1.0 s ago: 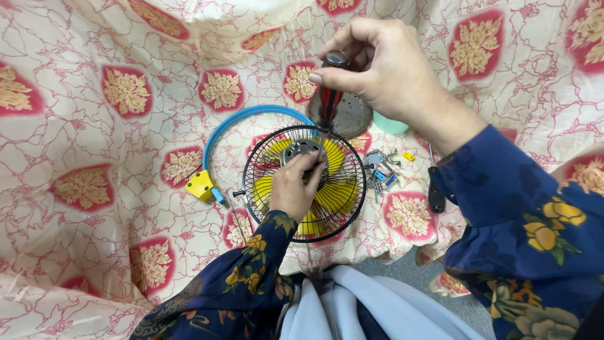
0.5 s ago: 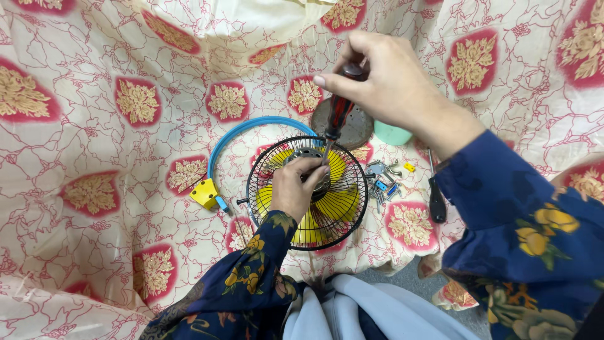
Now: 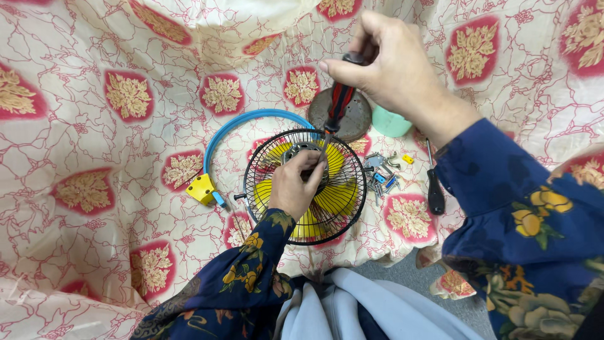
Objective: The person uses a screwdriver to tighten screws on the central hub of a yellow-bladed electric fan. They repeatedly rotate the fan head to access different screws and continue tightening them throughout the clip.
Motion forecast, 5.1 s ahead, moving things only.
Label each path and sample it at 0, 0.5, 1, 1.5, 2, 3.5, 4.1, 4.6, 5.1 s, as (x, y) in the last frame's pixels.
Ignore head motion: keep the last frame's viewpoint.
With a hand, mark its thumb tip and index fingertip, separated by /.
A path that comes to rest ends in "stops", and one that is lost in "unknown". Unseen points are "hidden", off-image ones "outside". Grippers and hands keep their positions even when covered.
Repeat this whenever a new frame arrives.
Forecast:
red and black handled screwdriver: (337, 110) (335, 110) (330, 112) (321, 109) (330, 108) (329, 117) (333, 120) (333, 118) (350, 119)
left hand: (324, 164)/(321, 156) (323, 162)/(321, 156) (327, 161)/(324, 153) (324, 160)/(321, 148) (321, 158)/(318, 146) (323, 167)/(321, 155) (323, 172)/(320, 156) (326, 170)/(322, 148) (329, 187)/(310, 136)
right hand: (327, 63)/(357, 55) (344, 82)/(324, 60) (312, 83)/(316, 58) (303, 80)/(312, 63) (336, 77)/(319, 56) (320, 85)/(309, 63) (329, 91)/(318, 81) (324, 88)/(326, 66) (354, 114)/(337, 75)

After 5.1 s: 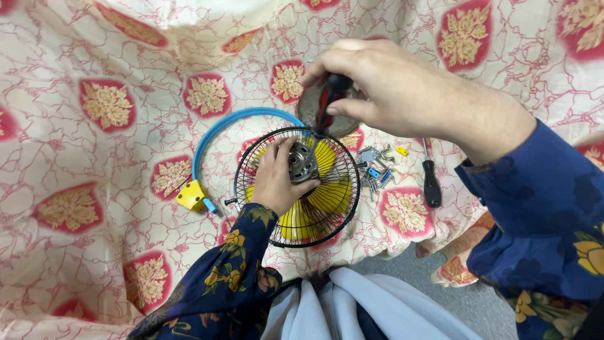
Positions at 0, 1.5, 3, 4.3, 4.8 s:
red and black handled screwdriver: (324, 117) (317, 124) stops
left hand: (317, 185)/(294, 135) (315, 186)/(294, 137) (318, 186)/(273, 131) stops
right hand: (328, 112)/(307, 73) (326, 117)/(309, 102) (337, 123)/(313, 103) (324, 109)/(315, 91) (307, 115)/(313, 85)

